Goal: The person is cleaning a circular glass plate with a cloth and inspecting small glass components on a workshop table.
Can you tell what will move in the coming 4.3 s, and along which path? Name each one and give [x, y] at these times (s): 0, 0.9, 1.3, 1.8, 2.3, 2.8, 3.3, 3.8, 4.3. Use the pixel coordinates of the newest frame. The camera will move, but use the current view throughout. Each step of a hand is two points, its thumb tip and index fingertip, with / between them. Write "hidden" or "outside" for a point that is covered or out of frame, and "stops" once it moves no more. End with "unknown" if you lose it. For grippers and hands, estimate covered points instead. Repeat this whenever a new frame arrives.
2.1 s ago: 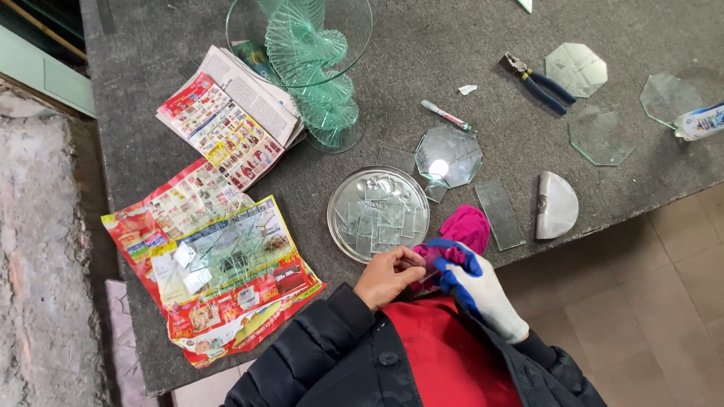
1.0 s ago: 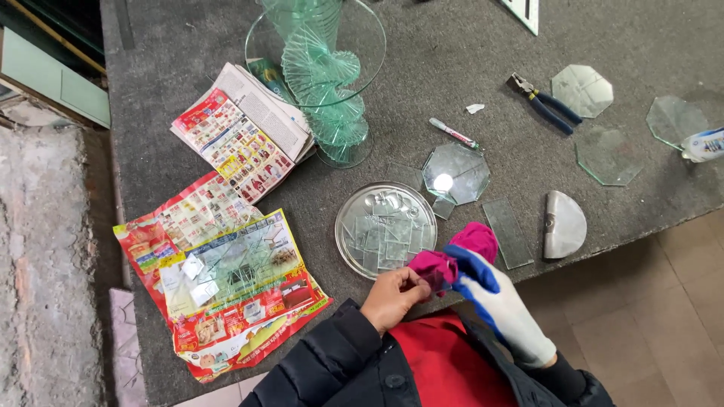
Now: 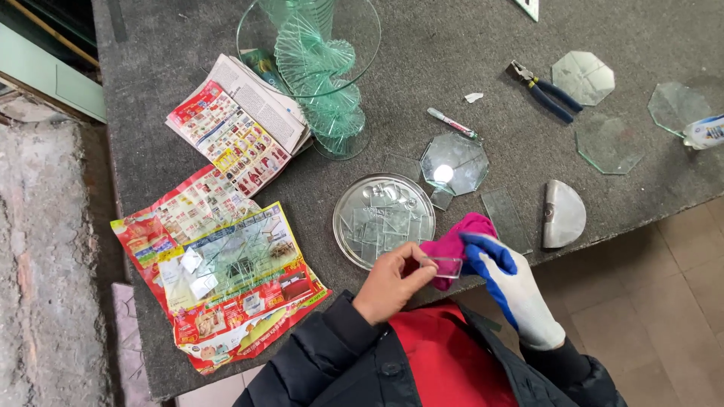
magenta cloth: [456, 243] [448, 254] [457, 250] [447, 250] [457, 252] [453, 269] [447, 270] [448, 261] [451, 261]
small rectangular glass piece: [443, 267] [405, 261] [413, 272] [421, 259] [429, 255] [444, 259] [430, 263] [416, 261] [420, 268]
left hand: [434, 272]/[432, 267] [414, 273]/[409, 272] [411, 279]/[409, 275] [415, 260]/[413, 261] [423, 259]/[420, 266] [426, 290]/[409, 295] [427, 268]/[415, 269] [412, 257]/[413, 266] [422, 264]/[423, 270]
right hand: [468, 248]/[464, 234] [441, 270]/[421, 249] [432, 283]/[428, 260] [461, 255]/[454, 243] [434, 263]/[419, 248] [449, 262]/[442, 266] [441, 280]/[453, 284] [447, 258]/[433, 239] [444, 260]/[435, 258]

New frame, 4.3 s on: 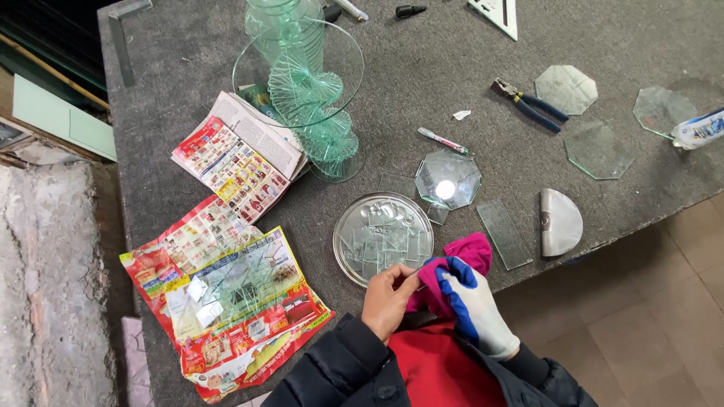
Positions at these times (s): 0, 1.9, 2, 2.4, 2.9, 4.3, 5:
magenta cloth: [446, 271] [458, 280] [463, 278] [466, 275] [480, 283] [476, 279] [466, 274]
small rectangular glass piece: [416, 280] [261, 281] hidden hidden hidden hidden hidden
left hand: [418, 276]/[420, 283] [268, 300]/[275, 291] [264, 296]/[273, 288] [378, 274]/[381, 268] [373, 275]/[359, 272] [380, 220]/[373, 204] [373, 220]/[371, 216]
right hand: [439, 271]/[430, 270] [490, 267]/[488, 257] [502, 261]/[499, 255] [511, 259]/[504, 252] [533, 270]/[520, 263] [527, 267]/[527, 261] [501, 255]/[501, 250]

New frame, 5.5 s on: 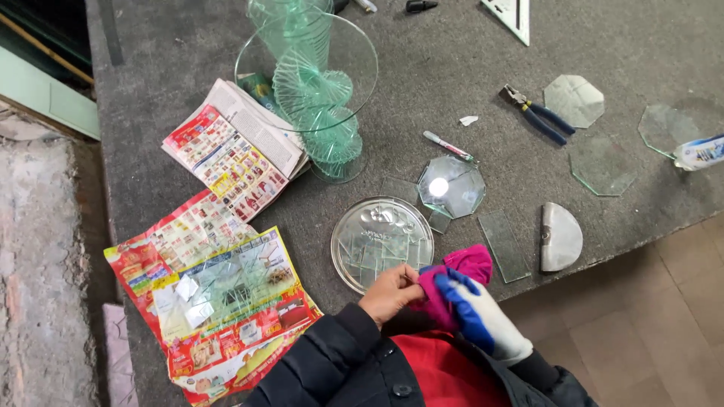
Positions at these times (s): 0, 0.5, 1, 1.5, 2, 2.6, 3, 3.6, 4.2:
magenta cloth: [450, 280] [451, 282] [453, 287] [453, 287] [448, 298] [458, 287] [454, 282] [444, 308] [462, 300]
small rectangular glass piece: [422, 285] [426, 300] [434, 303] [423, 292] [423, 298] [436, 307] [402, 313] hidden hidden
left hand: [426, 290]/[416, 284] [427, 307]/[422, 307] [432, 310]/[428, 313] [432, 304]/[422, 283] [416, 304]/[425, 287] [432, 307]/[427, 308] [395, 302]/[396, 307] [279, 287]/[285, 286] [386, 262]/[387, 258]
right hand: [439, 302]/[438, 274] [438, 288]/[434, 295] [468, 282]/[459, 290] [440, 288]/[428, 285] [444, 292]/[439, 300] [436, 320]/[447, 325] [429, 315]/[428, 294] [461, 285]/[448, 305] [489, 311]/[480, 286]

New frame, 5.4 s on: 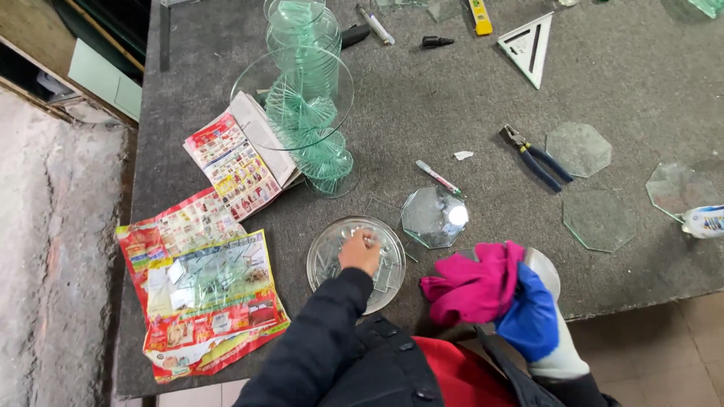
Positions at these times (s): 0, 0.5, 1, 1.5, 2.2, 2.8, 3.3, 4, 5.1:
magenta cloth: [473, 284] [427, 284] [436, 289] [406, 287] [428, 291] [417, 297] [414, 294] [413, 298] [415, 318]
small rectangular glass piece: [370, 240] [418, 280] [418, 282] [398, 288] [402, 278] [406, 296] [401, 288] [400, 292] [409, 310]
left hand: [376, 248]/[376, 243] [418, 287]/[417, 286] [408, 286]/[404, 291] [405, 293]/[409, 292] [390, 278]/[389, 284] [402, 288]/[400, 293] [397, 285]/[394, 292] [402, 301]/[400, 306] [400, 309]/[400, 314]
right hand: [517, 264]/[508, 248] [424, 281]/[412, 264] [456, 272]/[448, 262] [420, 296]/[399, 271] [456, 287]/[441, 271] [418, 289]/[412, 278] [416, 283]/[405, 265] [416, 294]/[405, 281] [417, 317]/[418, 293]

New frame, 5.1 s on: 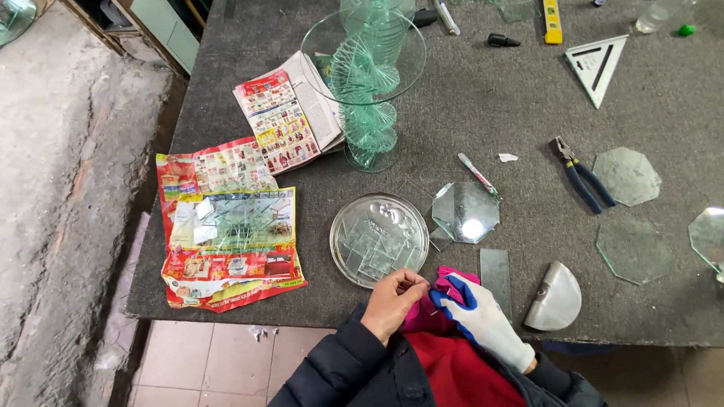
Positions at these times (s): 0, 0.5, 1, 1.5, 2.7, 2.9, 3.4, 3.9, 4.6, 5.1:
magenta cloth: [436, 300] [439, 301] [419, 281] [413, 287] [414, 297] [421, 299] [433, 303] [432, 302] [434, 296] [441, 298]
small rectangular glass piece: [434, 288] [437, 291] [400, 267] [387, 267] hidden hidden hidden hidden hidden hidden
left hand: [425, 285]/[424, 290] [426, 286]/[424, 289] [391, 261]/[392, 265] [375, 259]/[377, 263] [331, 252]/[336, 244] [356, 251]/[361, 243] [390, 245]/[392, 224] [397, 219]/[409, 217] [407, 212]/[411, 215] [409, 219]/[406, 216]
right hand: [439, 298]/[442, 277] [439, 299]/[436, 297] [420, 266]/[411, 236] [399, 274]/[397, 258] [424, 289]/[418, 290] [430, 295]/[437, 291] [447, 307]/[440, 304] [444, 309]/[436, 305] [449, 303]/[436, 299] [484, 302]/[468, 294]

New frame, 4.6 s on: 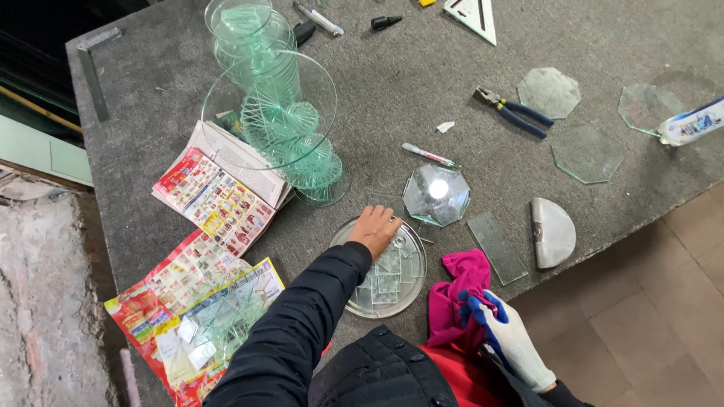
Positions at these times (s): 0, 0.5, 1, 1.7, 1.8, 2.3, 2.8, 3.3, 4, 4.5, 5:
magenta cloth: [456, 296] [462, 293] [432, 293] [447, 294] [449, 293] [435, 292] [432, 298] [412, 294] [433, 291] [429, 295] [444, 292]
small rectangular glass piece: hidden [391, 221] [408, 291] [418, 304] [418, 306] [400, 301] [397, 301] [401, 305] [407, 310] [401, 304] [416, 313]
left hand: [386, 223]/[391, 224] [392, 231]/[388, 229] [408, 296]/[409, 302] [409, 310]/[408, 314] [408, 310]/[407, 315] [405, 316]/[406, 312] [403, 321]/[397, 323] [404, 327]/[395, 328] [409, 324]/[410, 321] [404, 315]/[394, 305] [405, 315]/[405, 311]
right hand: [473, 296]/[459, 297] [502, 277]/[482, 275] [426, 298]/[411, 279] [415, 308]/[422, 312] [422, 300]/[423, 297] [402, 325]/[391, 294] [454, 276]/[437, 264] [420, 307]/[415, 270] [442, 273]/[439, 266] [409, 304]/[406, 284] [420, 325]/[420, 297]

